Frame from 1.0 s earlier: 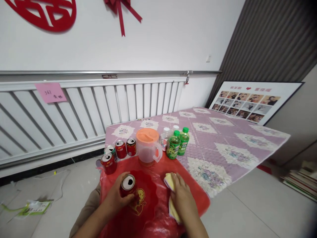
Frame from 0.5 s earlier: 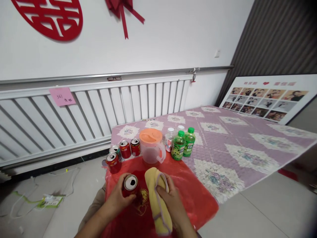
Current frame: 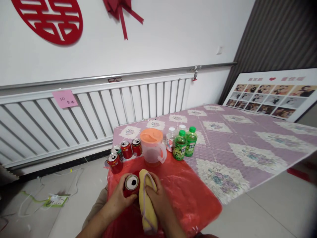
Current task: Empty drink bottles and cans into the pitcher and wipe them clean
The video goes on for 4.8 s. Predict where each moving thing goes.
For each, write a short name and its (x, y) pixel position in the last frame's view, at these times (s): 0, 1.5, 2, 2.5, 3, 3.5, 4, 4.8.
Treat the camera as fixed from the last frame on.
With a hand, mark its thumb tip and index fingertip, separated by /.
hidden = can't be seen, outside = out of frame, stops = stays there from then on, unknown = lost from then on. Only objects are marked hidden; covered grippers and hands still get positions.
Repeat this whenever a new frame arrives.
yellow cleaning cloth: (147, 201) (152, 205) (151, 203) (152, 202) (151, 202) (150, 201) (151, 201) (153, 204)

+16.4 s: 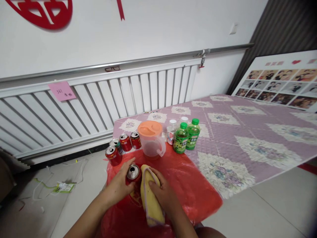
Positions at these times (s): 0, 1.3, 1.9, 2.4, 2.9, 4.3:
left hand: (132, 182)/(135, 158) (137, 180)/(133, 159) (137, 182)/(133, 158) (132, 184)/(135, 160) (135, 182)/(133, 159) (132, 179)/(128, 152)

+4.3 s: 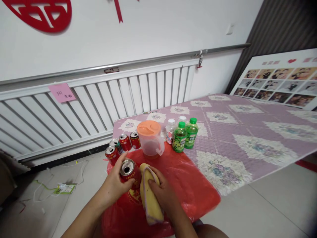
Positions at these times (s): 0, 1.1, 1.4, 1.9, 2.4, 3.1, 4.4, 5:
red drink can: (130, 173) (134, 176) (134, 176) (136, 178) (135, 177) (136, 176) (208, 167) (204, 152)
yellow cleaning cloth: (151, 194) (183, 189) (174, 191) (168, 189) (168, 188) (173, 191) (180, 202) (180, 196)
left hand: (132, 178)/(127, 152) (135, 179)/(130, 155) (136, 180)/(131, 157) (138, 183)/(134, 160) (137, 184)/(133, 160) (137, 180)/(132, 155) (185, 197)/(181, 167) (181, 208)/(180, 178)
right hand: (150, 180)/(148, 167) (184, 175)/(184, 164) (173, 184)/(171, 171) (166, 188)/(164, 178) (167, 183)/(167, 174) (179, 176)/(177, 169) (199, 170)/(209, 163) (197, 155)/(208, 151)

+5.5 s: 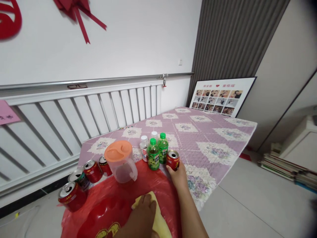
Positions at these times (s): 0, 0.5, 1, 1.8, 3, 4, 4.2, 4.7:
yellow cleaning cloth: (157, 218) (157, 219) (156, 219) (156, 232) (138, 230) (141, 225) stops
left hand: (156, 236)/(155, 202) outside/(155, 202) outside/(155, 202) outside/(155, 202) outside outside outside outside

